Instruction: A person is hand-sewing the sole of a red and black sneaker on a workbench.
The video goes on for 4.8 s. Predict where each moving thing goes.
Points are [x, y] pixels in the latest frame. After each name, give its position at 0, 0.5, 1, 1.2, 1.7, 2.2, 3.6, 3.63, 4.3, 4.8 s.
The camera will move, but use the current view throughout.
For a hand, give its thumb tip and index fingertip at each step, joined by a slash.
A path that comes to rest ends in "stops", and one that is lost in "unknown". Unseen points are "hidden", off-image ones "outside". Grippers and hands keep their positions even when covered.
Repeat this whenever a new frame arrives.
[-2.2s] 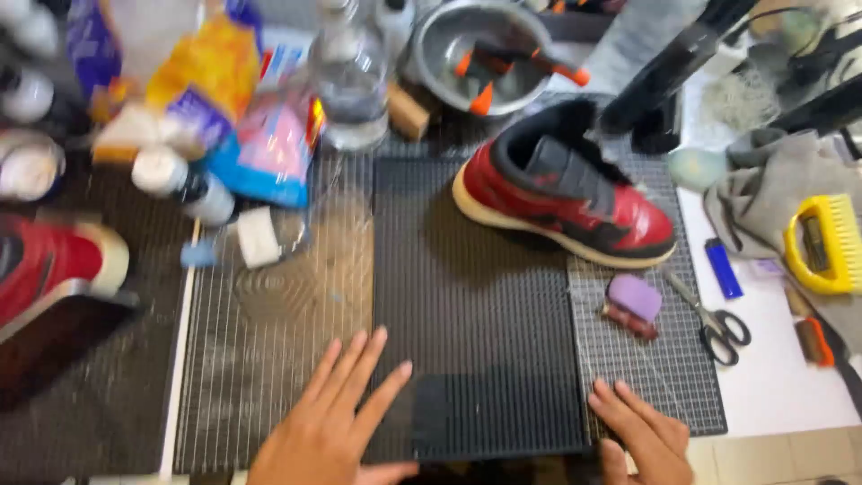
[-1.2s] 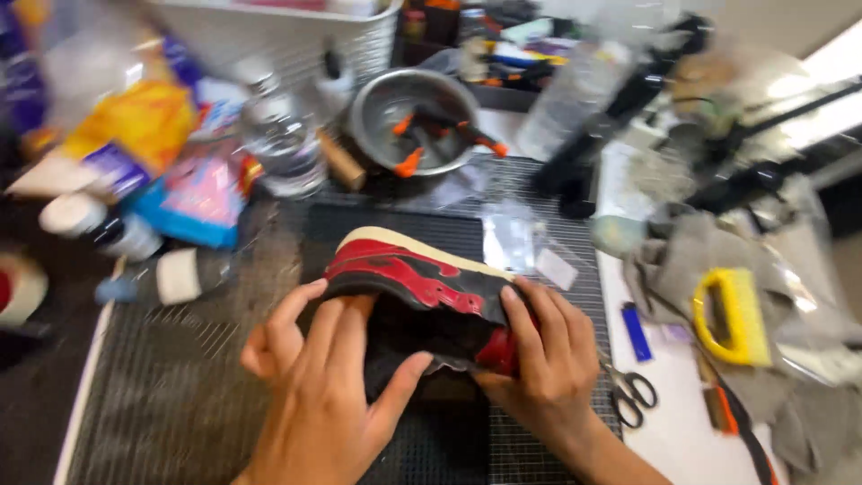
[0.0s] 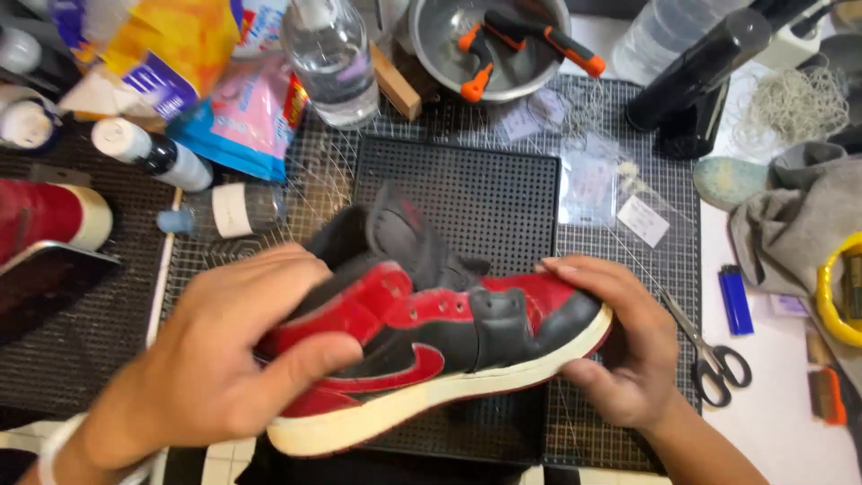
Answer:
red and black sneaker: [428, 337] [439, 325] [441, 374] [450, 366] [459, 373] [467, 361] [469, 366] [469, 366] [477, 365] [472, 384]
left hand: [354, 347]/[317, 331] [372, 342]/[371, 338] [442, 473]/[508, 465] [456, 453]/[443, 446] [416, 415]/[427, 391] [431, 380]/[420, 407] [424, 376]/[426, 415] [426, 378]/[427, 415] [443, 387]/[437, 422] [431, 330]/[468, 276]
right hand: [569, 365]/[561, 272] [536, 310]/[542, 241] [553, 402]/[513, 359] [545, 456]/[532, 446] [515, 442]/[484, 415] [507, 420]/[489, 407] [501, 439]/[489, 408] [501, 438]/[487, 402] [480, 443]/[499, 417] [488, 453]/[440, 381]

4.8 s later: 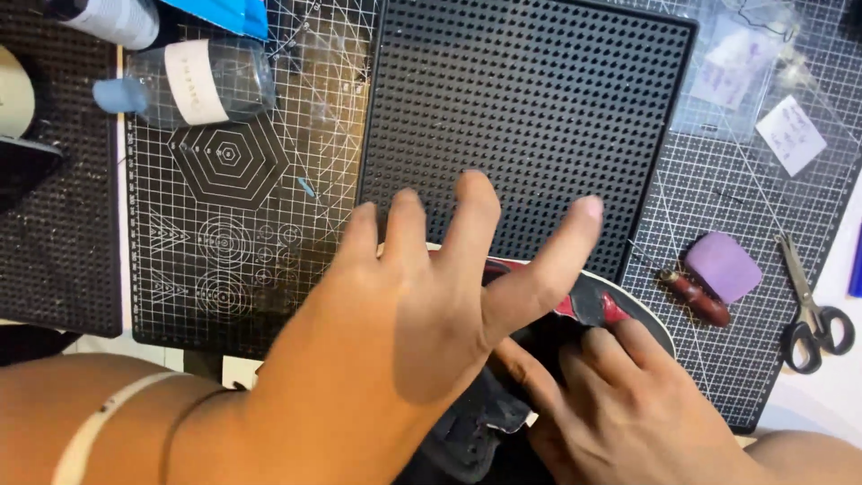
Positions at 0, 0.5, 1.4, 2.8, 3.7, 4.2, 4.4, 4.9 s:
red and black sneaker: [532, 337] [525, 345] [453, 390] [460, 379] [448, 398] [446, 406] stops
left hand: [498, 278]/[585, 208] [419, 260]/[591, 209] [431, 237]/[582, 210] [435, 241]/[585, 213] [441, 244]/[580, 192] [451, 246]/[585, 191] [443, 240]/[587, 192] [441, 238]/[579, 192]
right hand: [541, 414]/[491, 331] [548, 460]/[472, 324] [528, 349]/[533, 375] [516, 329]/[493, 328] [481, 371]/[502, 369] [465, 362]/[506, 365] [476, 351]/[496, 356] [469, 342]/[489, 354]

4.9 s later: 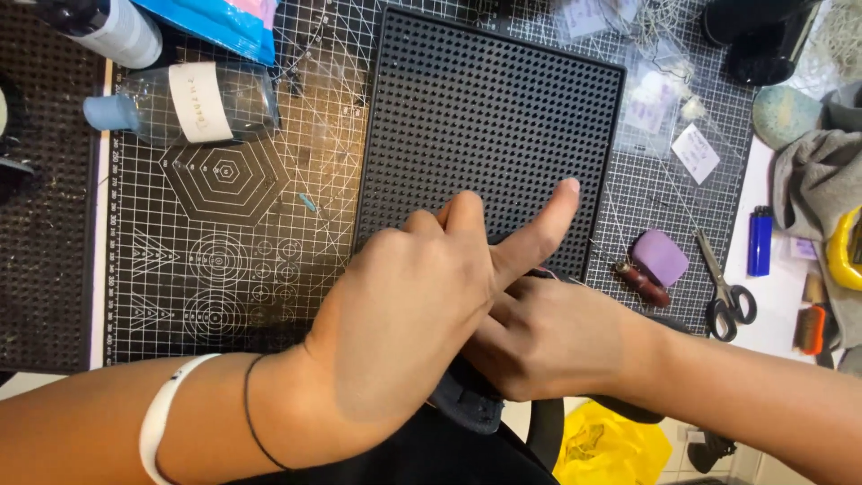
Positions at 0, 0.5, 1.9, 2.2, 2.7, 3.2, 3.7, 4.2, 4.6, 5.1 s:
red and black sneaker: [469, 384] [475, 383] [507, 286] [509, 293] [466, 364] [466, 381] [458, 382] [473, 395] [471, 381] [470, 376]
left hand: [457, 240]/[575, 194] [438, 247]/[578, 197] [449, 232]/[555, 181] [459, 225]/[553, 176] [462, 227]/[557, 176] [453, 232]/[563, 183] [454, 234]/[587, 187] [423, 247]/[590, 199] [438, 246]/[597, 208] [434, 247]/[575, 198]
right hand: [476, 333]/[495, 341] [479, 333]/[488, 332] [567, 405]/[517, 339] [504, 372]/[484, 359] [503, 335]/[516, 353] [489, 337]/[506, 349] [462, 344]/[469, 344] [472, 348]/[457, 341] [488, 327]/[489, 334] [489, 329]/[488, 334]

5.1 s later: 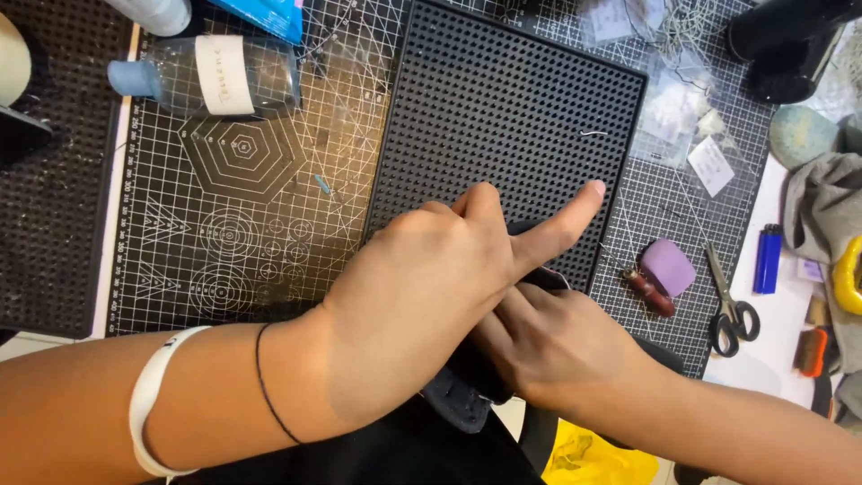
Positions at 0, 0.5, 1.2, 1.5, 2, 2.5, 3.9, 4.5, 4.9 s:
red and black sneaker: [474, 366] [457, 378] [465, 382] [469, 371] [465, 367] [466, 327] [488, 305] [481, 300] [481, 302]
left hand: [449, 234]/[597, 192] [436, 242]/[600, 189] [438, 253]/[627, 181] [463, 245]/[601, 167] [447, 249]/[598, 171] [445, 373]/[458, 126] [421, 315]/[427, 249] [415, 309]/[427, 247] [411, 305]/[425, 250]
right hand: [495, 322]/[494, 327] [478, 340]/[468, 334] [465, 347]/[439, 334] [478, 353]/[441, 340] [468, 335]/[454, 324] [463, 308]/[422, 279] [483, 331]/[501, 341] [468, 330]/[478, 317] [458, 311]/[473, 317]

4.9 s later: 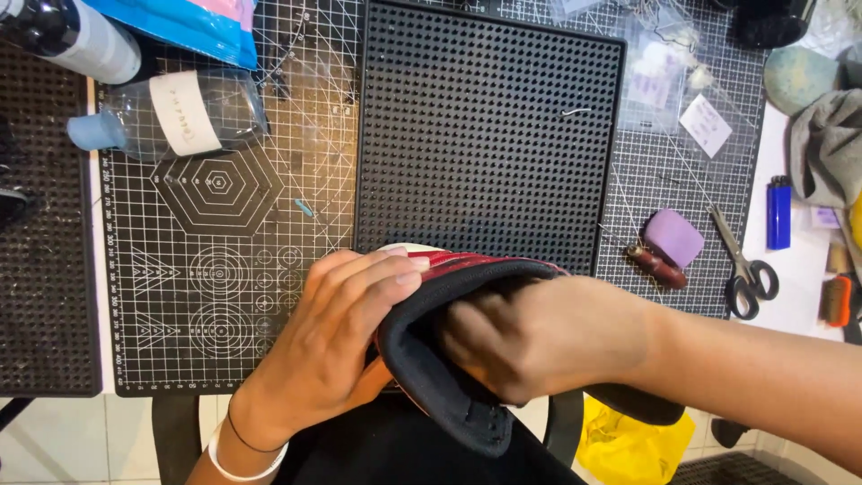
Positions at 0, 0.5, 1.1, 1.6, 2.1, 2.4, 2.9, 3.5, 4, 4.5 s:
red and black sneaker: [478, 323] [486, 316] [489, 313] [487, 308] [487, 313] [489, 305] [481, 294] [502, 296] [522, 310] [520, 324]
left hand: [409, 336]/[414, 281] [414, 335]/[416, 279] [407, 320]/[414, 279] [410, 334]/[410, 277] [404, 320]/[412, 283] [419, 344]/[410, 284] [404, 317]/[411, 278] [414, 330]/[421, 302] [446, 390]/[409, 295] [450, 392]/[403, 317]
right hand: [456, 337]/[473, 338] [473, 320]/[485, 324] [496, 346]/[478, 323] [473, 303]/[477, 308] [485, 317]/[495, 340] [487, 310]/[487, 327] [471, 298]/[479, 319] [481, 305]/[444, 278] [540, 338]/[529, 342] [541, 393]/[556, 389]

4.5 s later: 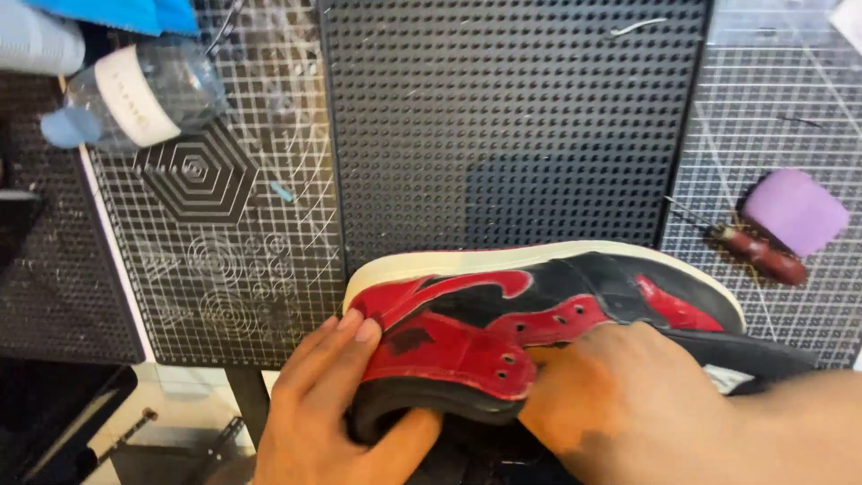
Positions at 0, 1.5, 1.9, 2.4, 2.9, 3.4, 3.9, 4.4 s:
red and black sneaker: [525, 330] [483, 399] [500, 380] [500, 375] [507, 371] [505, 375] [500, 374] [496, 371]
left hand: [425, 409]/[369, 325] [361, 443]/[390, 398] [349, 442]/[389, 393] [359, 417]/[408, 366] [356, 407]/[405, 368] [353, 411]/[401, 377] [359, 407]/[399, 379] [352, 402]/[398, 390]

